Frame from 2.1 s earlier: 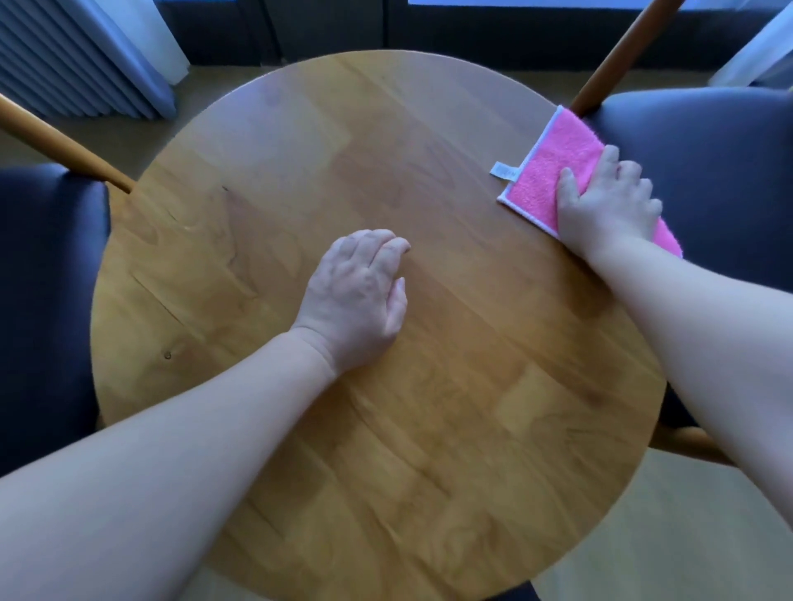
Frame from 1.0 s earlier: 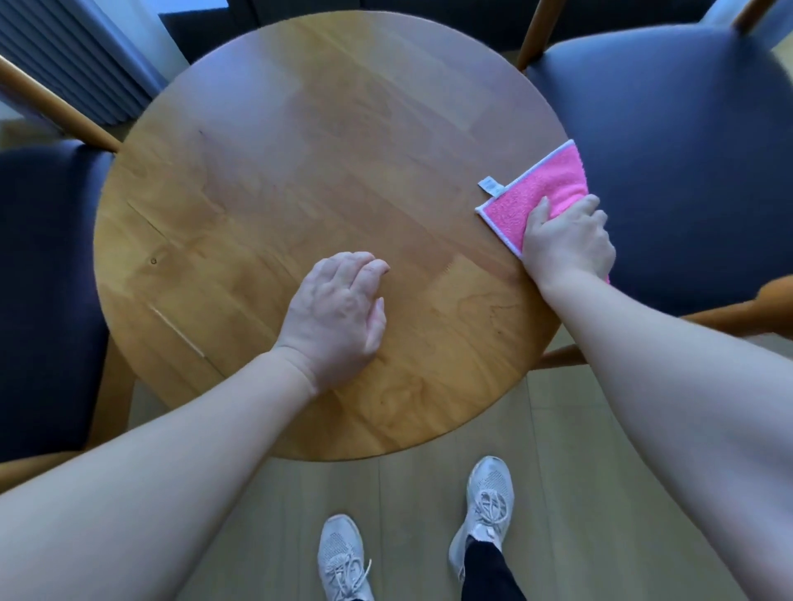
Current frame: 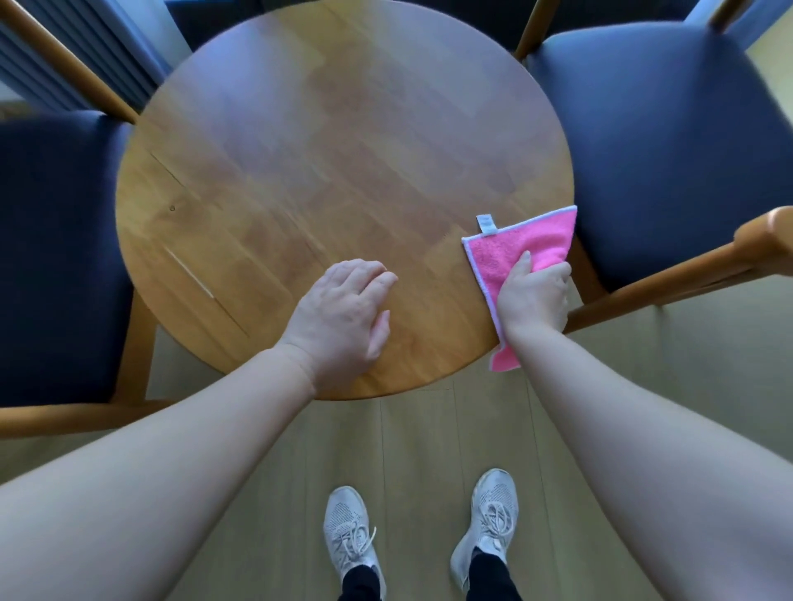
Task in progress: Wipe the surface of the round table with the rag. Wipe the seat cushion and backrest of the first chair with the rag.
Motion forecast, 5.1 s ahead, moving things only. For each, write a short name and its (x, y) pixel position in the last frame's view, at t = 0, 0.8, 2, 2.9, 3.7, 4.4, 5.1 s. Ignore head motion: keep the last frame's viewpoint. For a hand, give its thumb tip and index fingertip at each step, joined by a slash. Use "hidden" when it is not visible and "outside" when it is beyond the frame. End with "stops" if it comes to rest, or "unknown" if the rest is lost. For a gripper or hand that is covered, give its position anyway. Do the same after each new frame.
pink rag with white trim: (514, 270) (440, 353) (378, 365) (198, 332) (353, 374) hidden hidden
left hand: (385, 313)/(379, 284) (330, 375)/(334, 340) (221, 421)/(238, 413) (83, 506)/(118, 488) (176, 387)/(194, 373) unknown
right hand: (534, 249)/(555, 265) (418, 384)/(432, 366) (367, 392)/(349, 337) (182, 328)/(149, 277) (329, 404)/(332, 361) unknown

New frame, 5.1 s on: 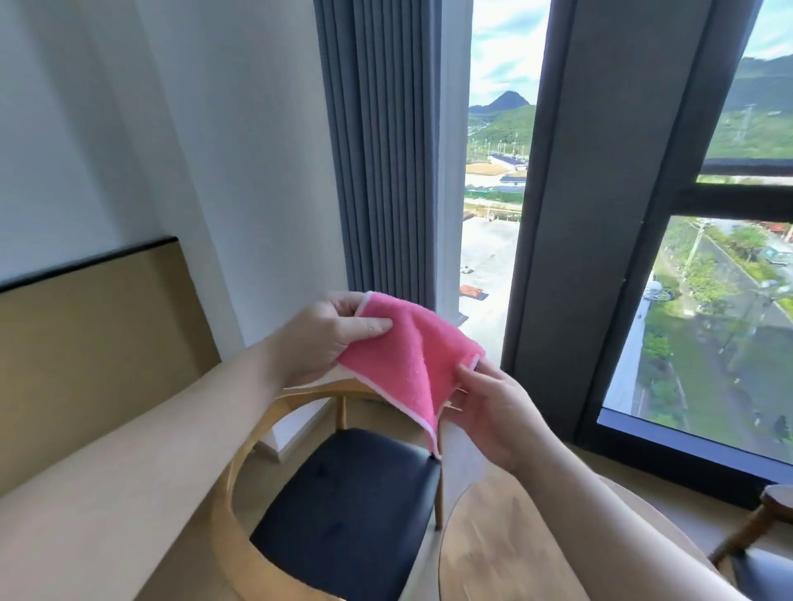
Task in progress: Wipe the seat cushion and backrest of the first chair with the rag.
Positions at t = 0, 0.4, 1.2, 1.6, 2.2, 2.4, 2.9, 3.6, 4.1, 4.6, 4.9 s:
pink rag with white trim: (411, 359) (378, 312) (250, 336) (237, 354) (288, 403) (292, 445) (303, 480) (286, 511) (261, 534) (265, 524) (267, 526)
left hand: (395, 323)/(405, 324) (316, 278)/(336, 290) (198, 303)/(208, 326) (193, 340)/(196, 337) (273, 419)/(293, 405) (268, 461)/(289, 461) (234, 498)/(235, 488) (229, 498)/(231, 476) (224, 497)/(235, 486) (226, 500)/(239, 493) (227, 499)/(240, 492)
right hand: (452, 364)/(436, 361) (435, 280)/(427, 276) (312, 329)/(305, 319) (290, 333)/(286, 335) (281, 390)/(284, 393) (299, 442)/(293, 439) (314, 471)/(306, 477) (270, 527)/(273, 505) (240, 559)/(239, 543) (265, 536)/(248, 536) (246, 540)/(248, 526)

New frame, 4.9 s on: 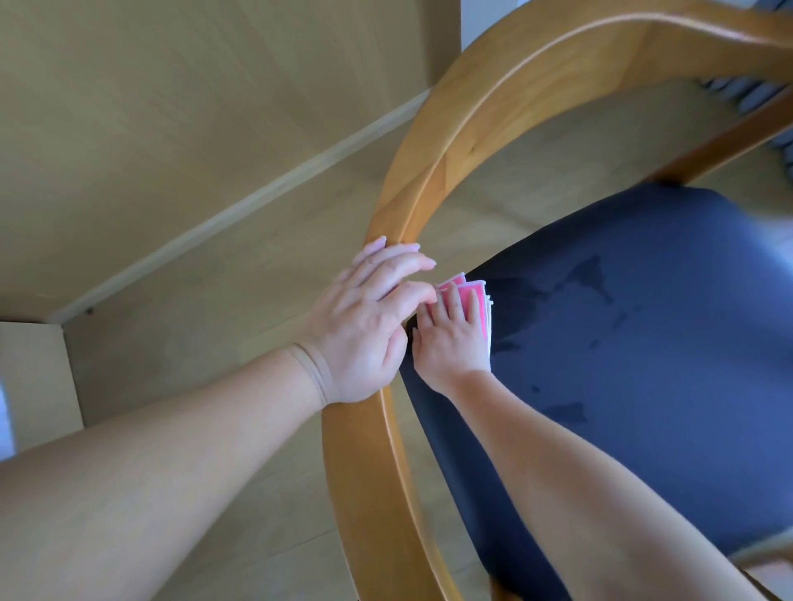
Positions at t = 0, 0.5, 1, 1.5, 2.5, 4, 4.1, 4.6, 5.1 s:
pink rag with white trim: (456, 317) (564, 241) (445, 359) (444, 369) (474, 392) (517, 458) (499, 486) (567, 511) (668, 495)
left hand: (386, 313)/(421, 296) (391, 317)/(394, 342) (394, 319)/(386, 342) (405, 434)/(395, 442) (403, 433)/(398, 440) (463, 526)/(439, 527) (465, 525)/(440, 523) (464, 525)/(430, 522) (464, 535)/(430, 531)
right hand: (416, 326)/(425, 292) (531, 247)/(533, 237) (406, 384)/(401, 343) (423, 406)/(411, 371) (449, 424)/(447, 376) (498, 502)/(490, 454) (484, 534)/(469, 484) (560, 557)/(540, 505) (625, 500)/(637, 460)

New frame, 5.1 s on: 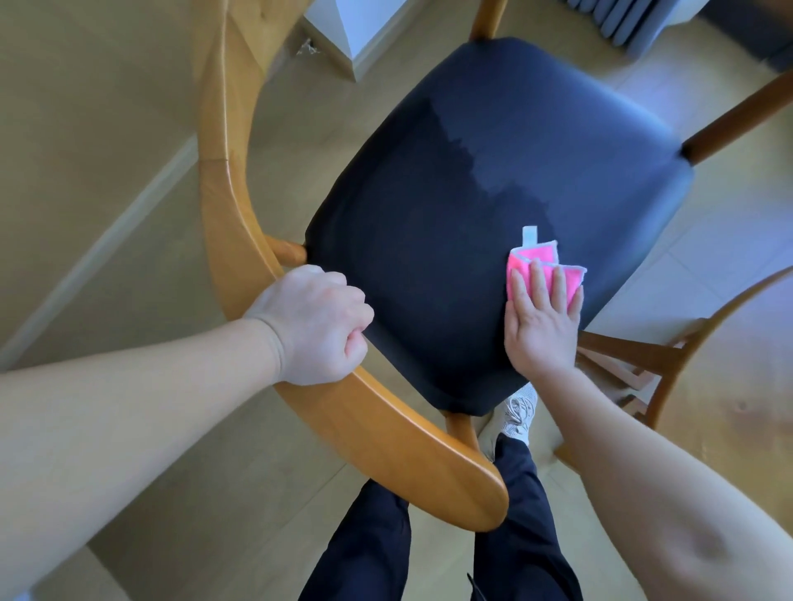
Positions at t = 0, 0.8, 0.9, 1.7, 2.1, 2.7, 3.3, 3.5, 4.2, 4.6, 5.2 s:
pink rag with white trim: (543, 283) (533, 326) (554, 311) (655, 167) (544, 228) (626, 136) (631, 112) (531, 131) (469, 172) (564, 68) (437, 105)
left hand: (358, 328)/(336, 340) (441, 296)/(437, 302) (464, 280)/(460, 287) (492, 224)/(491, 235) (478, 218)/(476, 229) (459, 218)/(460, 230) (430, 215)/(427, 225) (419, 214)/(417, 225) (411, 199)/(410, 212) (398, 179)/(407, 186) (373, 168)/(382, 177)
right hand: (514, 300)/(517, 269) (509, 335)/(518, 307) (529, 316)/(541, 293) (629, 171)/(647, 146) (520, 253)/(521, 225) (596, 146)/(604, 113) (597, 115)/(614, 86) (505, 162)/(508, 132) (463, 199)/(448, 175) (543, 68)/(547, 41) (424, 143)/(418, 115)

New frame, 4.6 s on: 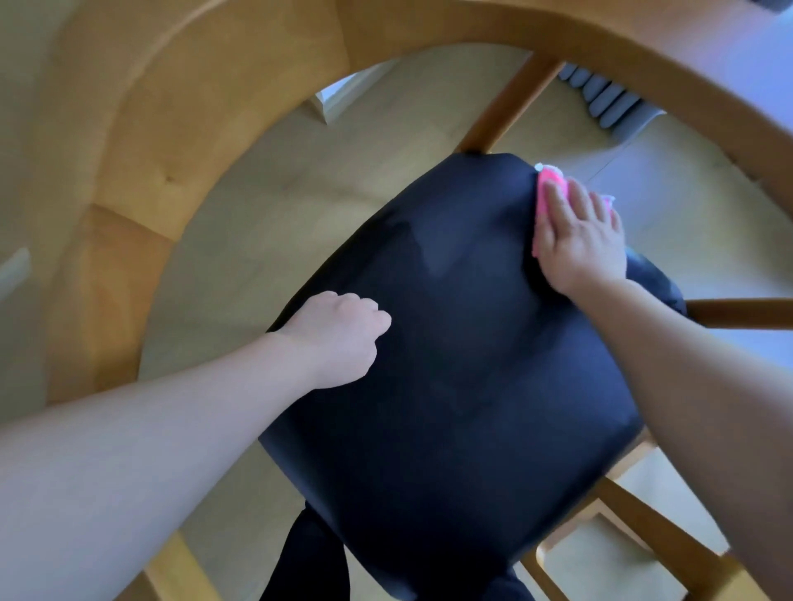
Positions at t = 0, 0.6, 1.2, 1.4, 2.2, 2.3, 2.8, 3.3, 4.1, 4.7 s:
pink rag with white trim: (567, 211) (417, 232) (382, 223) (416, 191) (548, 204) (544, 231) (530, 419) (563, 528) hidden hidden
left hand: (364, 328)/(375, 328) (333, 312)/(344, 314) (333, 305)/(341, 308) (331, 303)/(340, 306) (335, 313)/(346, 314) (337, 315)/(347, 316) (353, 330)/(363, 332) (376, 433)/(389, 421) unknown
right hand: (544, 209)/(550, 173) (398, 278)/(394, 236) (362, 247)/(357, 227) (390, 205)/(388, 188) (520, 212)/(536, 179) (513, 249)/(528, 212) (503, 444)/(509, 401) (539, 537)/(571, 499) unknown

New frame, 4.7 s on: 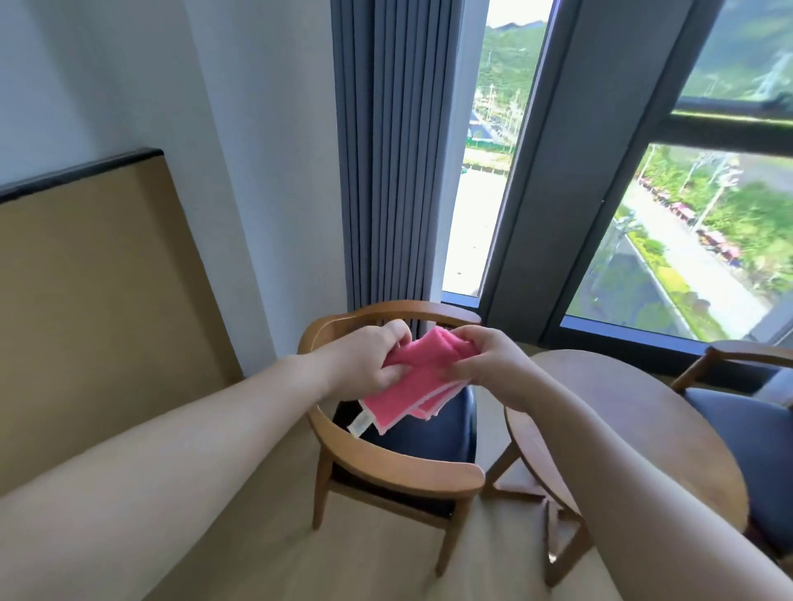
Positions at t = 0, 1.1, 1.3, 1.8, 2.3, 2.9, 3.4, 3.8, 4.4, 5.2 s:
pink rag with white trim: (419, 378) (432, 577) (420, 584) (461, 581) (461, 506) (451, 516) (445, 539) (450, 514) (493, 527) (402, 487)
left hand: (413, 366)/(415, 352) outside/(441, 577) (416, 595)/(430, 566) (413, 570)/(421, 566) (395, 580)/(407, 577) (394, 573)/(408, 568) (383, 569)/(397, 564) (388, 564)/(401, 560) (389, 559)/(399, 559) (358, 547)/(371, 544)
right hand: (444, 378)/(436, 353) (432, 577)/(425, 572) (426, 585)/(417, 570) (464, 574)/(465, 563) (458, 530)/(450, 503) (445, 525)/(439, 506) (445, 552)/(431, 535) (446, 523)/(438, 509) (499, 536)/(507, 529) (390, 488)/(398, 473)

